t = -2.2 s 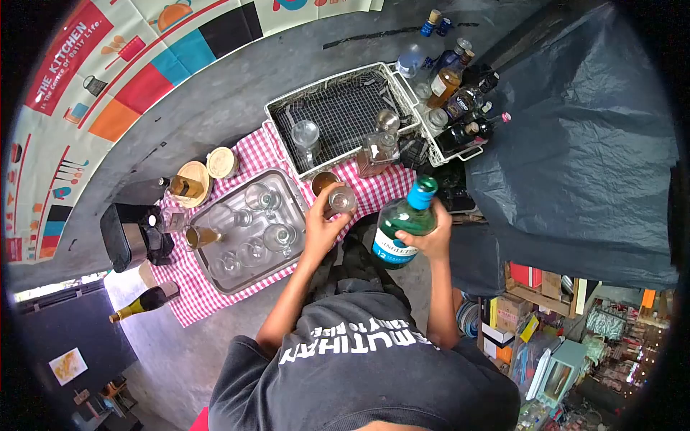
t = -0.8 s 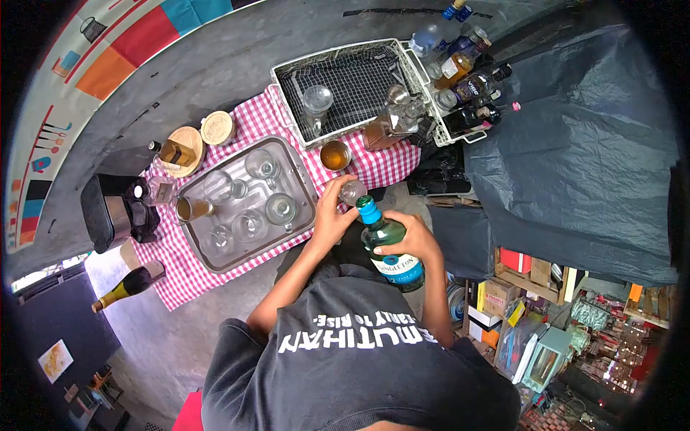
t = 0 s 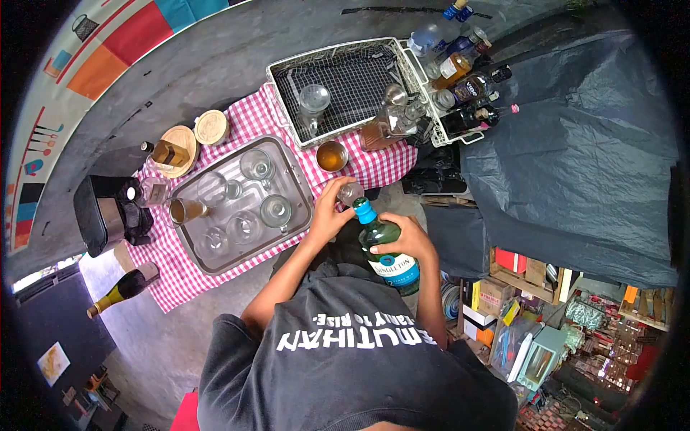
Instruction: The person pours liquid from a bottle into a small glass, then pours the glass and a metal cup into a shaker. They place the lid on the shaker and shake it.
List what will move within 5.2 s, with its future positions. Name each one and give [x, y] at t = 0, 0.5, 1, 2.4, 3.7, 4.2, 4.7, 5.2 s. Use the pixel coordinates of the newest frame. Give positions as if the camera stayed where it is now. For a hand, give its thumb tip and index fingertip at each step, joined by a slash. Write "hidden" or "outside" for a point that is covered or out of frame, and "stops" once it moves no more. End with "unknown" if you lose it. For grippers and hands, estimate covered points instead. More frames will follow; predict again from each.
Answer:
green Singleton whisky bottle: [387, 250] [387, 250] [386, 249] [389, 255] [387, 255] [388, 245] [404, 202] [448, 76]
small clear shot glass: [350, 194] [352, 194] [353, 193] hidden [354, 198] [350, 194] [336, 174] [319, 147]
right hand: [374, 252]/[377, 225] [374, 250]/[377, 226] [373, 249]/[377, 227] [375, 251]/[378, 235] [373, 251]/[377, 235] [377, 246]/[382, 225] [402, 206]/[408, 171] [472, 79]/[479, 40]

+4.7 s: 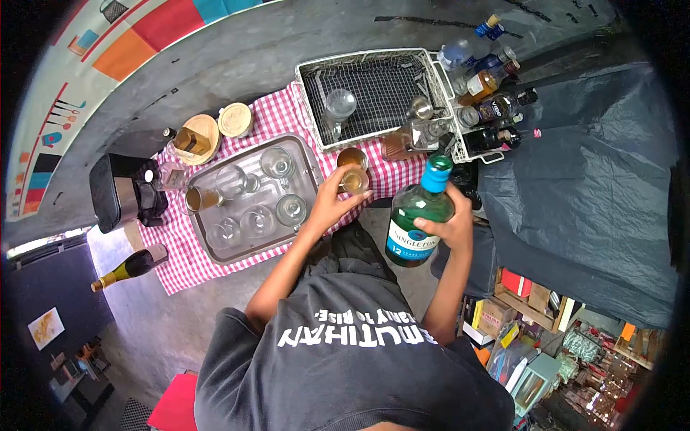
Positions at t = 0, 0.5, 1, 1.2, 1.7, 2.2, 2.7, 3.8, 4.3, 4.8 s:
green Singleton whisky bottle: [418, 218] [474, 102] [426, 58] [403, 72] [385, 89] [389, 94] stops
small clear shot glass: [355, 181] [342, 153] [339, 147] [343, 143] [343, 142] [345, 141] [356, 155] [370, 192] [388, 189] [391, 192]
left hand: [367, 195]/[358, 168] [358, 164]/[343, 138] [357, 154]/[338, 132] [359, 149]/[340, 130] [359, 148]/[340, 130] [362, 149]/[345, 129] [372, 165]/[358, 140] [380, 208]/[369, 173] [352, 184]/[331, 159] [367, 174]/[339, 147]
right hand: [416, 221]/[426, 188] [499, 107]/[510, 66] [424, 60]/[434, 40] [400, 72]/[405, 51] [383, 94]/[388, 72] [393, 107]/[393, 78] [462, 135]/[462, 130] [365, 206]/[374, 177] [377, 197]/[390, 177] [379, 199]/[392, 181]

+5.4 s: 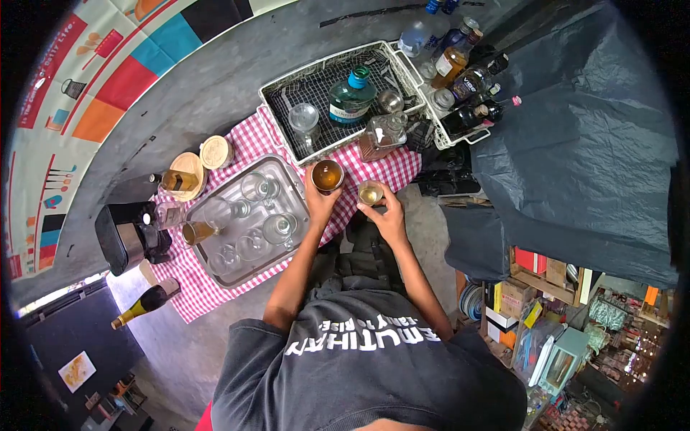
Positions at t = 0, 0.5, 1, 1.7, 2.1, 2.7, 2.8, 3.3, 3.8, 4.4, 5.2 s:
small clear shot glass: [370, 194] [359, 199] [341, 202] [327, 204] [327, 203] [328, 202] [328, 202] [326, 203] [325, 205] [324, 207] [324, 201]
steel cocktail shaker cup: [327, 176] [330, 190] [327, 200] [326, 202] [326, 200] [327, 200] [328, 200] [328, 201] [327, 200] [324, 205] [317, 197]
left hand: [341, 187]/[318, 165] [342, 205]/[317, 177] [341, 218]/[316, 184] [335, 219]/[309, 186] [337, 217]/[309, 185] [339, 216]/[311, 185] [340, 216]/[311, 185] [340, 216]/[312, 186] [339, 217]/[311, 185] [336, 220]/[307, 189] [330, 214]/[300, 184]
right hand: [359, 204]/[370, 184] [348, 211]/[358, 188] [335, 216]/[346, 189] [323, 217]/[330, 188] [323, 217]/[330, 187] unknown

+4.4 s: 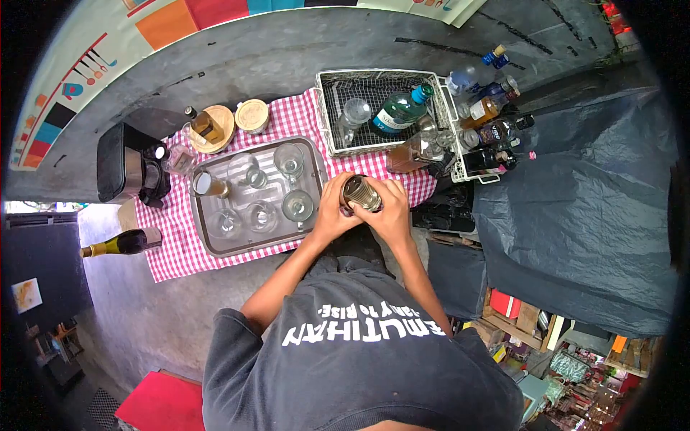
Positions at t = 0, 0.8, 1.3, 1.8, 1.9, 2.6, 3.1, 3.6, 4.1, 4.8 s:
small clear shot glass: [363, 193] [367, 187] [371, 189] [374, 191] [374, 192] [389, 197] [384, 176] [377, 166] stops
steel cocktail shaker cup: [357, 194] [352, 184] [352, 183] [352, 187] [353, 187] [347, 185] [337, 178] [328, 173] [327, 176] [356, 176]
left hand: [365, 211]/[349, 173] [361, 204]/[343, 166] [359, 204]/[343, 163] [359, 208]/[344, 166] [359, 209]/[344, 167] [355, 205]/[337, 165] [349, 195]/[325, 157] [343, 190]/[317, 154] [343, 193]/[317, 156] [371, 197]/[348, 156]
right hand: [355, 206]/[367, 180] [358, 197]/[369, 174] [362, 201]/[377, 183] [366, 202]/[385, 188] [365, 203]/[384, 193] [383, 204]/[392, 191] [373, 182]/[381, 169] [365, 169]/[380, 157] [364, 172]/[387, 153] [424, 188]/[429, 184]

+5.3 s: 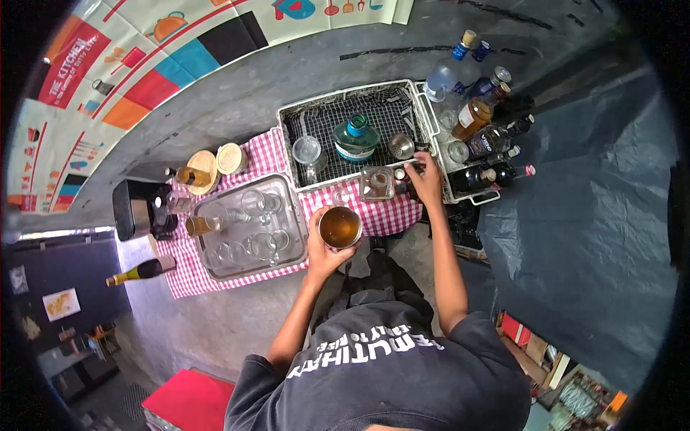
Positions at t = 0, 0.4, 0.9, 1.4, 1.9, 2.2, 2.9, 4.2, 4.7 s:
steel cocktail shaker cup: [340, 227] [369, 228] [384, 221] [404, 222] [412, 222] [411, 222] [392, 237] [324, 253] [315, 254]
domed steel shaker lid: [401, 145] [401, 145] [403, 143] [433, 179] [447, 192] [441, 199] [426, 223] [328, 251] [321, 246]
left hand: [359, 243]/[327, 208] [387, 239]/[352, 212] [398, 235]/[367, 205] [417, 236]/[390, 204] [425, 237]/[399, 205] [425, 237]/[397, 203] [405, 256]/[380, 215] [338, 273]/[322, 226] [337, 268]/[318, 225]
right hand: [404, 165]/[415, 154] [384, 161]/[394, 125] [391, 154]/[404, 128] [437, 179]/[441, 169] [461, 191]/[440, 189] [461, 192]/[439, 186] [430, 228]/[429, 201] [314, 254]/[326, 236] [308, 246]/[316, 231]

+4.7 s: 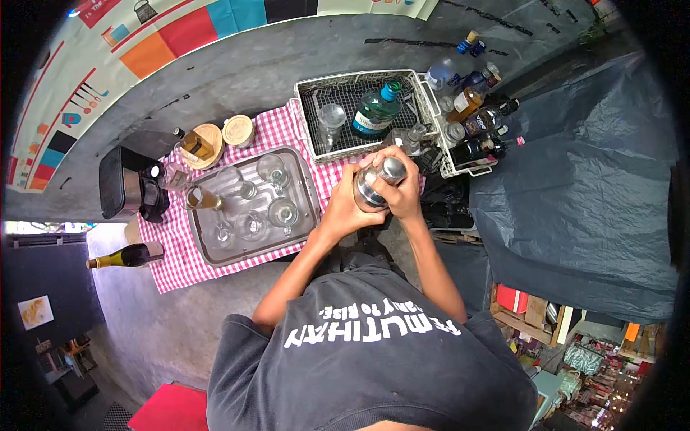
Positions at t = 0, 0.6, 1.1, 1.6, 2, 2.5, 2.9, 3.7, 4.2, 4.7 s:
steel cocktail shaker cup: [369, 193] [366, 182] [358, 182] [355, 181] [366, 184] [365, 182] [365, 182] [364, 192] [380, 208] [371, 235]
domed steel shaker lid: [382, 179] [382, 165] [372, 163] [373, 167] [389, 161] [382, 164] [385, 165] [386, 171] [398, 173] [379, 202]
left hand: [385, 211]/[365, 170] [386, 205]/[363, 152] [346, 153]/[366, 160] [340, 157]/[355, 156] [377, 205]/[372, 158] [385, 207]/[368, 166] [382, 206]/[365, 167] [377, 218]/[366, 166] [365, 203]/[358, 154] [369, 197]/[371, 196]
right hand: [373, 177]/[377, 165] [372, 157]/[379, 146] [361, 161]/[366, 148] [360, 165]/[371, 151] [383, 153]/[388, 141] [371, 162]/[377, 149] [373, 160]/[380, 150] [367, 210]/[384, 153] [384, 203]/[396, 163] [380, 205]/[372, 201]

